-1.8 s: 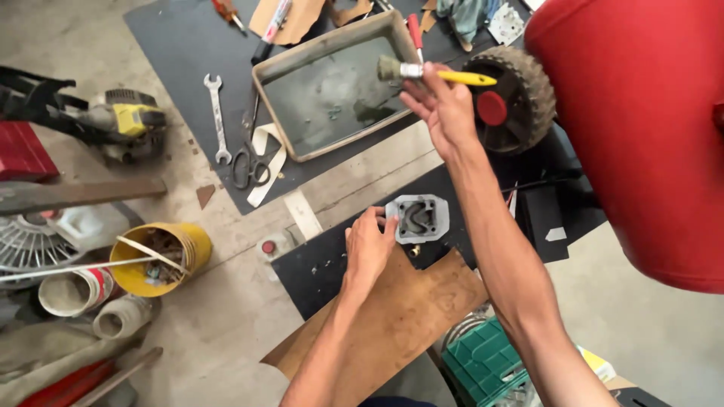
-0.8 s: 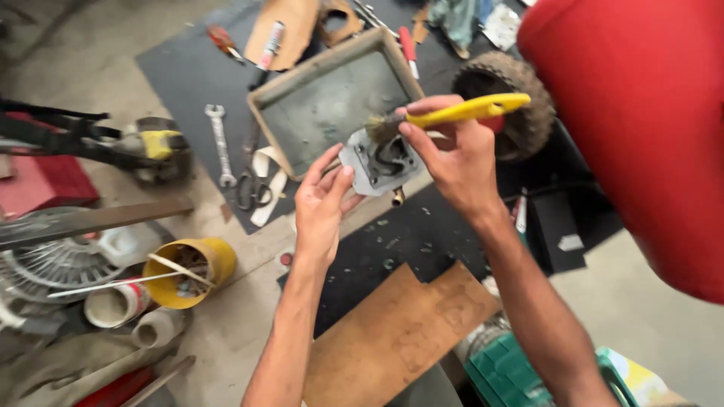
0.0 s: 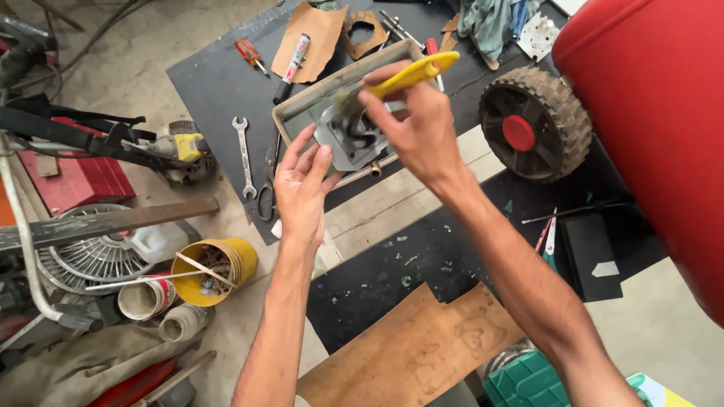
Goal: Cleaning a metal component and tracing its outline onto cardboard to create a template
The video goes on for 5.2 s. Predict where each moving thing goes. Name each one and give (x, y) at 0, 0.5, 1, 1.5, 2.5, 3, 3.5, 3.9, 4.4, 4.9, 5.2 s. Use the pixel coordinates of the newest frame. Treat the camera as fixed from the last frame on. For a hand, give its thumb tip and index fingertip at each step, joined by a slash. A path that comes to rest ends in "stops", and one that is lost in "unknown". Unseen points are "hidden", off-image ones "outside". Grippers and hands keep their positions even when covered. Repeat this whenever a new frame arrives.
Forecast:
yellow-handled paintbrush: (398, 80) (387, 127) (384, 99) (394, 102) (372, 114) (373, 113) (409, 102) (392, 95) (400, 132) (424, 95) (387, 113)
gray metal cylinder head: (356, 136) (347, 121) (347, 130) (353, 128) (348, 125) (339, 123) (336, 123) (353, 130) (342, 122) (338, 123) (355, 127)
left hand: (327, 146)/(315, 126) (320, 144)/(303, 124) (319, 149)/(309, 128) (322, 149)/(309, 127) (319, 146)/(304, 127) (311, 146)/(299, 126) (308, 147)/(294, 126) (324, 149)/(310, 129) (313, 146)/(297, 126) (307, 147)/(297, 127) (323, 149)/(312, 127)
right hand: (363, 100)/(367, 85) (361, 144)/(359, 125) (359, 106)/(361, 92) (362, 115)/(367, 103) (342, 130)/(341, 114) (351, 122)/(347, 111) (375, 122)/(375, 105) (358, 111)/(358, 96) (364, 146)/(365, 130) (389, 106)/(393, 95) (351, 128)/(352, 113)

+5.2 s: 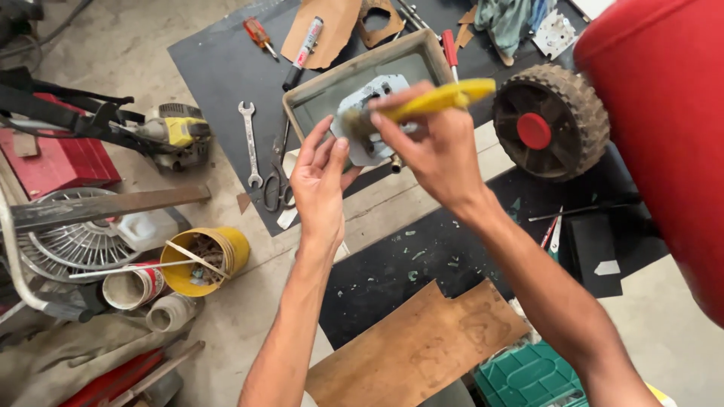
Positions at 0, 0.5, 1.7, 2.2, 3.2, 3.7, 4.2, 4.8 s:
yellow-handled paintbrush: (416, 106) (439, 87) (492, 216) (493, 208) stops
gray metal cylinder head: (374, 119) (383, 123) (367, 190) (423, 243) (455, 309) (433, 271) (389, 262) (380, 256)
large brown cardboard sheet: (419, 347) (419, 347) (419, 347) (419, 347) (419, 347) (374, 312) stops
left hand: (341, 141)/(329, 118) (349, 143)/(335, 120) (331, 218)/(314, 192) (391, 281)/(393, 266) (384, 350)/(380, 332) (347, 272)/(352, 268) (339, 261)/(340, 258) (336, 259)/(337, 255)
right hand: (377, 120)/(379, 104) (394, 101)/(397, 89) (481, 221)/(489, 223) (497, 229)/(476, 225) (449, 353)/(444, 279) (430, 303)/(428, 239) (399, 291)/(376, 241) (393, 287)/(367, 235)

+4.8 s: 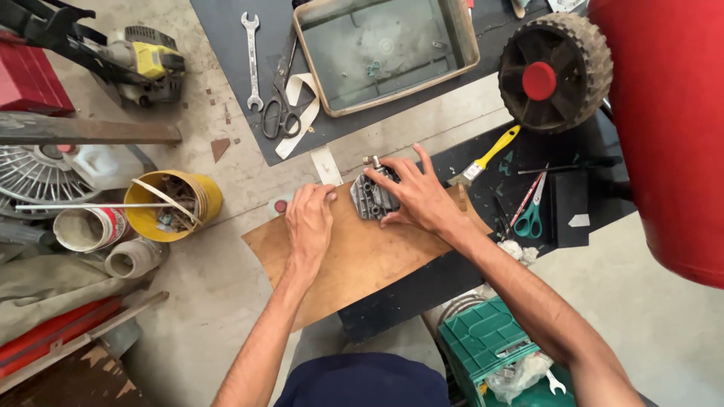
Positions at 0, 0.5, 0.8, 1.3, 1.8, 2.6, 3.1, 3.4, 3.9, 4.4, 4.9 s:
gray metal cylinder head: (378, 193) (373, 193) (386, 192) (390, 188) (381, 192) (392, 188) (390, 190) stops
left hand: (333, 194)/(334, 191) (377, 210)/(360, 175) (386, 219)/(367, 172) (386, 218)/(369, 172) (384, 216)/(368, 174) (389, 218)/(370, 173) (387, 217)/(370, 174) (385, 212)/(365, 171) (380, 183)/(361, 175) (373, 187)/(359, 180) (378, 182)/(362, 171)
right hand: (387, 226)/(368, 170) (384, 228)/(366, 169) (400, 234)/(409, 144) (421, 200)/(429, 171) (386, 145)/(418, 110) (450, 191)/(447, 175) (388, 192)/(399, 222) (386, 193)/(395, 218) (387, 190)/(391, 218) (392, 191)/(392, 221) (414, 174)/(413, 198)

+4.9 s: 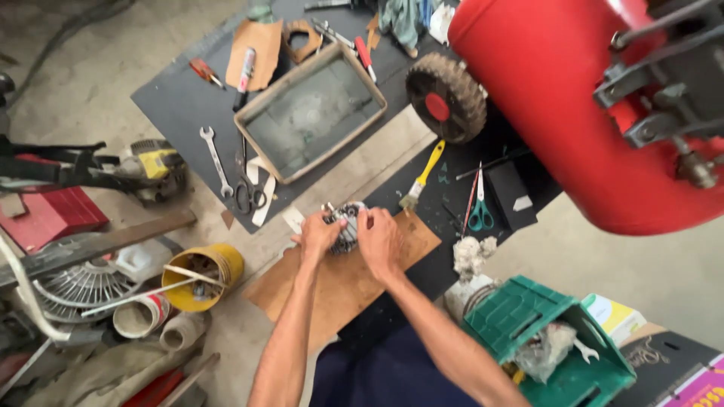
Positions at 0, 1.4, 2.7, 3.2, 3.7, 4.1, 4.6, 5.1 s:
left hand: (344, 218)/(332, 212) (339, 231)/(326, 220) (332, 245)/(327, 210) (333, 248)/(321, 217) (365, 286)/(328, 252) (353, 274)/(324, 247) (345, 230)/(331, 228) (346, 228)/(335, 219)
right hand: (357, 210)/(363, 228) (344, 184)/(348, 175) (333, 243)/(352, 202) (332, 243)/(351, 202) (328, 246)/(354, 201) (326, 248)/(352, 202) (326, 250)/(368, 200) (326, 249)/(374, 204)

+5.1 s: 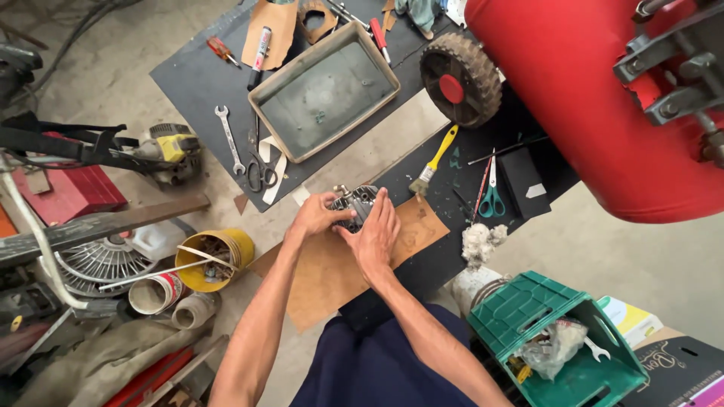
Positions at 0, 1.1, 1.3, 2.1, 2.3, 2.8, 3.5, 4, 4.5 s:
gray metal cylinder head: (355, 208) (355, 218) (354, 218) (358, 217) (364, 238) (378, 378) (380, 393) (372, 262) (364, 227)
large brown cardboard sheet: (348, 260) (348, 264) (352, 263) (355, 268) (339, 239) (336, 310) (342, 333) (362, 327) (356, 284)
left hand: (355, 212)/(345, 203) (352, 226)/(350, 213) (352, 229)/(351, 214) (361, 232)/(354, 210) (352, 253)/(353, 231) (358, 369)/(378, 348) (358, 385)/(382, 363) (373, 284)/(363, 265) (363, 239)/(349, 222)
right hand: (334, 232)/(383, 189) (362, 234)/(381, 179) (363, 236)/(362, 206) (369, 237)/(372, 213) (388, 231)/(377, 218) (427, 327)/(408, 314) (424, 351)/(410, 338) (387, 283)/(396, 253) (376, 247)/(384, 218)

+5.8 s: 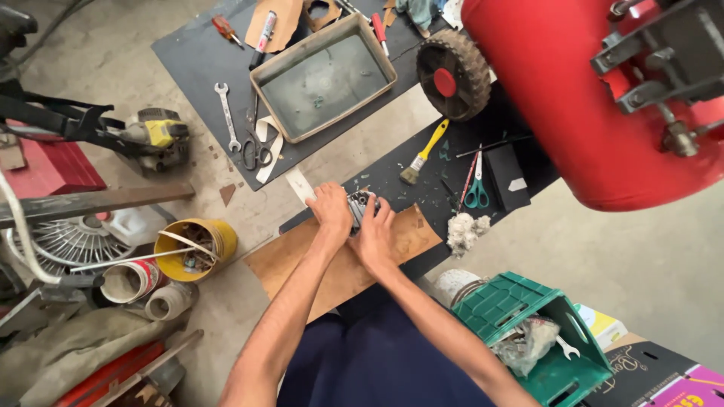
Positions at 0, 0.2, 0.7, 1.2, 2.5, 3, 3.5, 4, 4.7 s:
gray metal cylinder head: (359, 210) (356, 205) (351, 208) (460, 211) (493, 304) (493, 311) stops
left hand: (335, 199)/(333, 191) (347, 216)/(332, 191) (350, 266)/(325, 231) stops
right hand: (346, 235)/(374, 196) (350, 222)/(373, 194) (331, 229)/(372, 193) (469, 213)/(455, 198) (539, 310)/(475, 275) (537, 323)/(469, 277) stops

